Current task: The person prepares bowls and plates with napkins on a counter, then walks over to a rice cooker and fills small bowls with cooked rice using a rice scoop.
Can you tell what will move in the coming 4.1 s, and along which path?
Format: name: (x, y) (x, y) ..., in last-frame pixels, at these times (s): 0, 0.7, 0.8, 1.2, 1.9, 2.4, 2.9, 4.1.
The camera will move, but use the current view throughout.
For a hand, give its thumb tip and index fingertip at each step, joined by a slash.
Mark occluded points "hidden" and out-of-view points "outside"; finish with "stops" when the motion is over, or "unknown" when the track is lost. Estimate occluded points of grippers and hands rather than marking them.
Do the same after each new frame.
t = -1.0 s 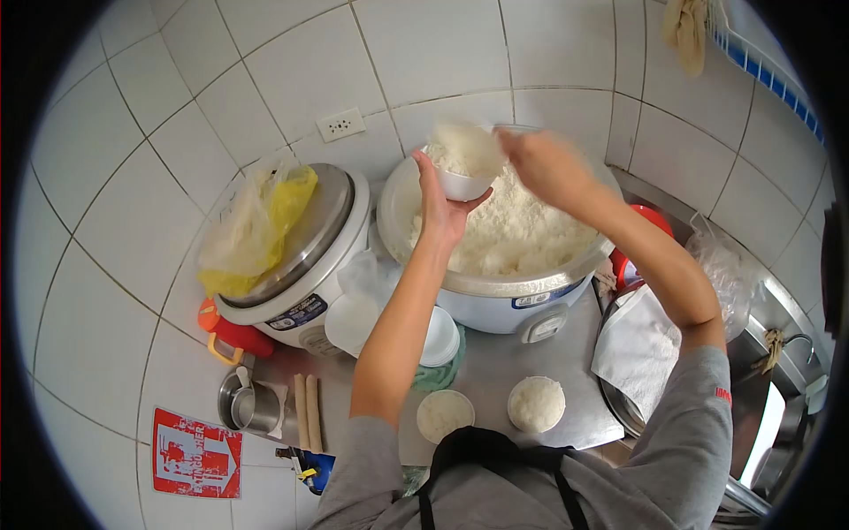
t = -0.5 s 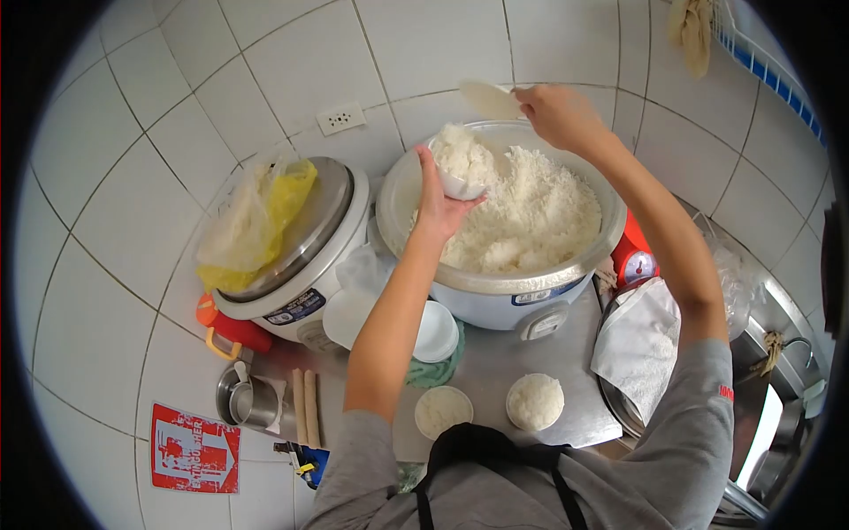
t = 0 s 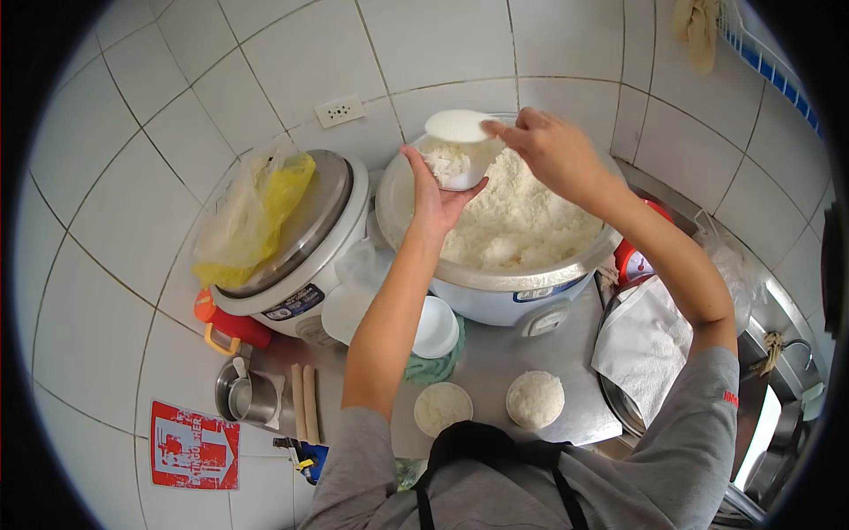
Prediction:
small white bowl of rice: (456, 162) (435, 136) (435, 134) (435, 137) (453, 156) (459, 152) (477, 160) (460, 164)
white plastic rice scoop: (480, 127) (510, 139) (534, 160) (531, 160) (496, 136) (512, 124) (490, 120) (536, 146)
left hand: (399, 146)/(449, 142) (401, 129)/(418, 134) (394, 133)/(406, 142) (391, 142)/(400, 149) (405, 147)/(449, 131) (403, 143)/(452, 129) (418, 134)/(469, 135) (418, 154)/(470, 145)
right hand: (525, 146)/(490, 126) (553, 159)/(517, 141) (567, 183)/(534, 159) (554, 185)/(525, 160) (540, 159)/(515, 135) (542, 151)/(526, 120) (524, 130)/(503, 111) (569, 164)/(555, 137)

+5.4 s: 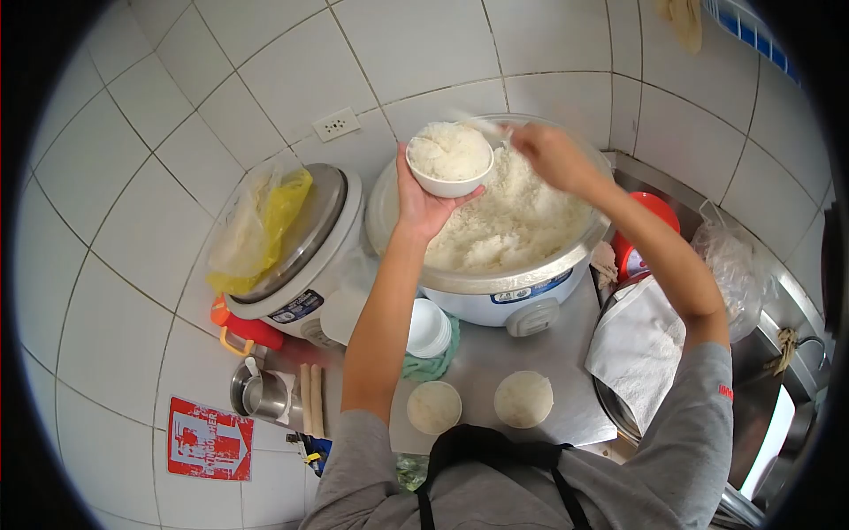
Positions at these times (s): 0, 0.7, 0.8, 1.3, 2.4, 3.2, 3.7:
small white bowl of rice: (450, 162) (463, 174) (460, 175) (448, 169) (457, 182) (456, 180) (407, 225)
white plastic rice scoop: (492, 129) (484, 148) (484, 132) (506, 132) (488, 153) (471, 155) (461, 165)
left hand: (399, 143)/(451, 139) (417, 154)/(452, 156) (416, 159)/(452, 159) (403, 161)/(453, 151) (399, 163)/(455, 157) (396, 167)/(449, 158) (337, 235)/(403, 199)
right hand: (518, 140)/(503, 128) (509, 148)/(492, 140) (511, 143)/(491, 133) (546, 149)/(524, 127) (519, 167)/(509, 156) (505, 161)/(495, 151) (479, 182)/(470, 164)

